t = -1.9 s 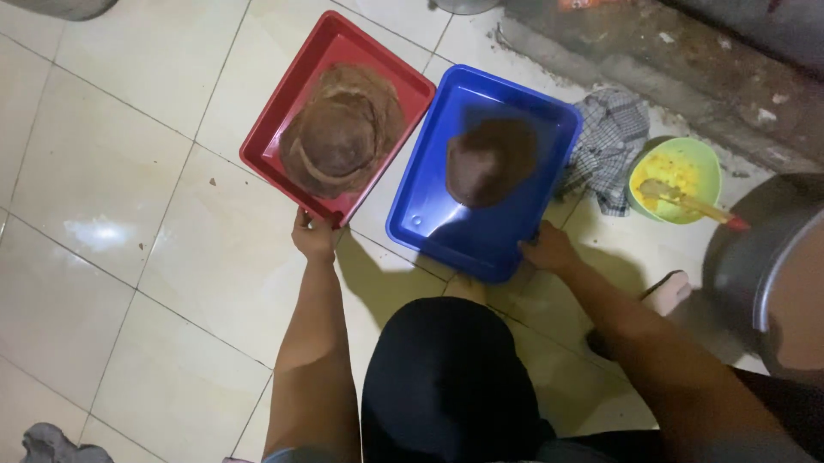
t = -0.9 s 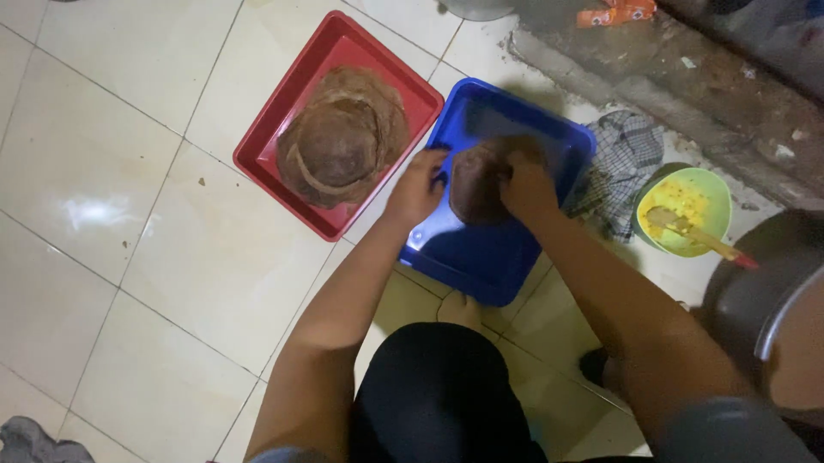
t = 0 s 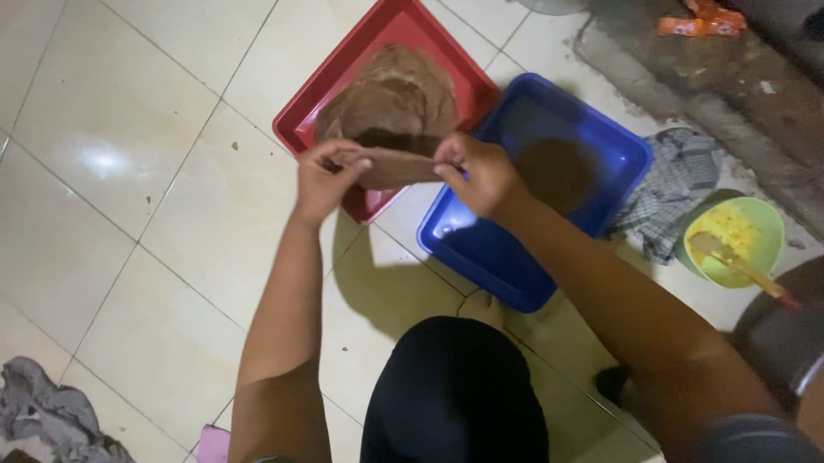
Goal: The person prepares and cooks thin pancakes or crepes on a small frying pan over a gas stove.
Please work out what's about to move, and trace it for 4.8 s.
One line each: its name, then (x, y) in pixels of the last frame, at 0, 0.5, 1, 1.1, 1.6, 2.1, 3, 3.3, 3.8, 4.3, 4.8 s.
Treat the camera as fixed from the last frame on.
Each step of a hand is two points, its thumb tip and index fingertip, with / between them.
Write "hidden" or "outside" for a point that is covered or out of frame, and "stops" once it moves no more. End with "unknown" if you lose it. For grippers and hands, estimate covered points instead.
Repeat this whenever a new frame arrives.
thin brown crepe: (394, 167) (384, 126) (367, 123) (367, 123) (367, 123) (367, 123) (367, 123) (367, 123) (367, 123) (367, 123) hidden
thin brown crepe: (555, 176) (555, 176) (539, 173) (541, 174) (533, 183) (481, 166) (370, 122) (362, 121) (353, 122) (354, 117) (349, 115)
left hand: (370, 163)/(364, 152) (336, 100)/(318, 78) (429, 126)/(430, 108) (480, 145)/(489, 132) (510, 160)/(522, 145) (452, 182)/(459, 169) (393, 120)/(372, 84) (407, 125)/(388, 99) (396, 117)/(377, 97) (382, 108)/(381, 103) (390, 115)/(382, 79)
right hand: (437, 167)/(443, 159) (511, 118)/(515, 108) (565, 166)/(581, 151) (564, 167)/(578, 153) (559, 176)/(572, 161) (514, 167)/(518, 155) (493, 202)/(490, 191) (501, 223)/(497, 211) (507, 229)/(505, 218) (518, 232)/(515, 221) (521, 232)/(518, 223)

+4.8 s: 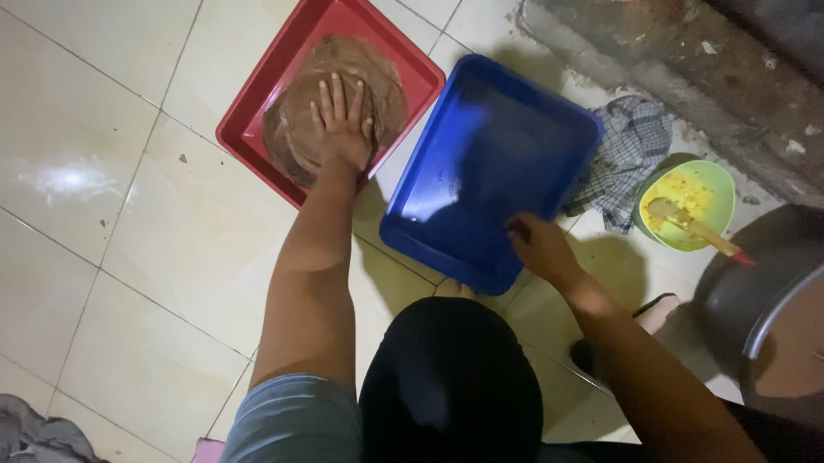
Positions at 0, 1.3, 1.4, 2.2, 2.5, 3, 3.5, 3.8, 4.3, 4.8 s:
blue plastic tray: (491, 174) (519, 154) (520, 154) (563, 292) stops
thin brown crepe: (324, 116) (337, 144) stops
left hand: (368, 114)/(358, 75) (355, 240)/(342, 232) (372, 253)/(367, 247) (459, 272)/(449, 264) outside outside outside outside outside/(758, 457) outside/(759, 453)
right hand: (510, 231)/(507, 221) (527, 239)/(535, 226) (543, 241)/(557, 223) outside outside outside outside outside outside outside/(655, 432)

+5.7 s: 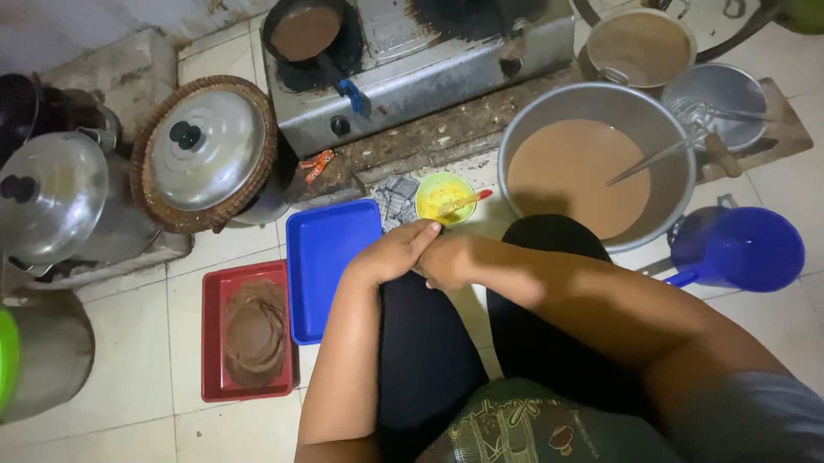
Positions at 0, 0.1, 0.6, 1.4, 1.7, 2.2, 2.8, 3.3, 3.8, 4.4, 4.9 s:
left hand: (435, 231)/(440, 230) (434, 230)/(437, 228) (432, 227)/(435, 229) (439, 226)/(443, 226) (434, 241)/(438, 233) (417, 256)/(422, 245) (414, 259)/(417, 245) (419, 258)/(421, 245) (425, 247)/(427, 241) stops
right hand: (430, 286)/(419, 265) (430, 284)/(426, 266) (437, 268)/(429, 256) (442, 272)/(424, 257) (448, 273)/(449, 262) (442, 279)/(447, 266) (456, 274)/(446, 258) (454, 276)/(444, 259) (434, 285)/(437, 265) stops

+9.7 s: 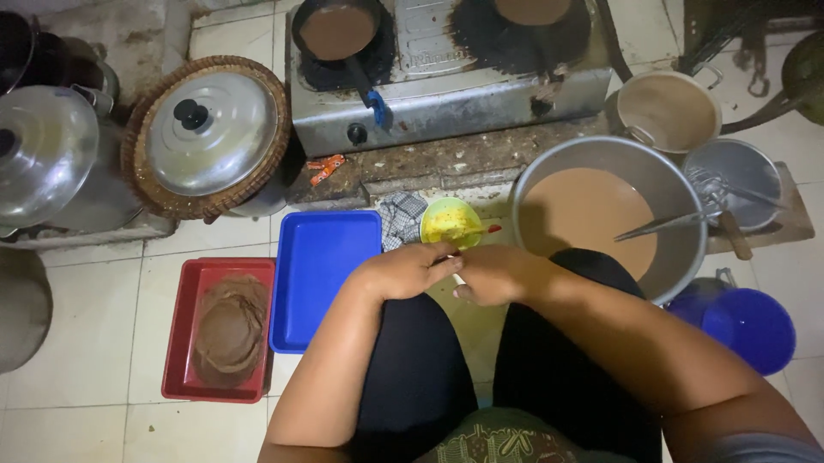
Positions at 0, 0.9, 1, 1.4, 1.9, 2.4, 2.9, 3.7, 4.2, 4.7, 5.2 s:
left hand: (459, 265)/(455, 262) (465, 264)/(460, 260) (465, 264)/(459, 260) (465, 265)/(459, 260) (466, 264)/(460, 259) (464, 264)/(460, 259) (465, 263)/(458, 261) (461, 265)/(454, 258) (449, 268)/(444, 260) (443, 308)/(439, 291) (448, 296)/(449, 275)
right hand: (458, 295)/(459, 278) (463, 295)/(471, 282) (463, 295)/(471, 283) (462, 296)/(472, 283) (463, 295)/(472, 282) (462, 295)/(472, 282) (461, 295)/(468, 279) (458, 296)/(462, 282) (446, 292)/(449, 282) (424, 117)/(422, 118) (385, 84)/(382, 94)

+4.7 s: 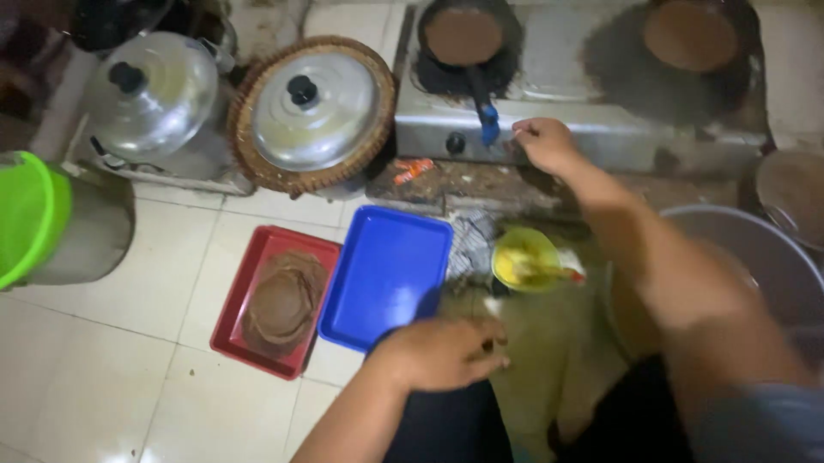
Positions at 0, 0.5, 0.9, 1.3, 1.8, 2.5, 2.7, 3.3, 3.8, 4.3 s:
small black frying pan with blue-wrapped handle: (463, 33) (461, 27) (422, 72) (387, 210) (395, 224) (377, 215) (388, 228) (369, 221) (380, 153) (411, 119)
thin brown crepe: (463, 36) (459, 33) (423, 82) (391, 217) hidden hidden hidden hidden (381, 229) (381, 229)
left hand: (505, 363)/(501, 338) (514, 351)/(515, 323) (515, 371)/(517, 339) (538, 396)/(528, 366) (527, 399)/(520, 367) (529, 399)/(520, 373) (530, 399)/(516, 372) (527, 399)/(518, 373) (432, 283)/(441, 277) (444, 203)/(453, 204)
right hand: (516, 136)/(513, 136) (481, 91)/(474, 100) (497, 163)/(473, 167) (469, 264)/(459, 271) (464, 265)/(456, 246) (457, 251)/(451, 229) (463, 258)/(453, 237) (452, 252)/(441, 228) (449, 207)/(451, 200) (466, 215)/(457, 207)

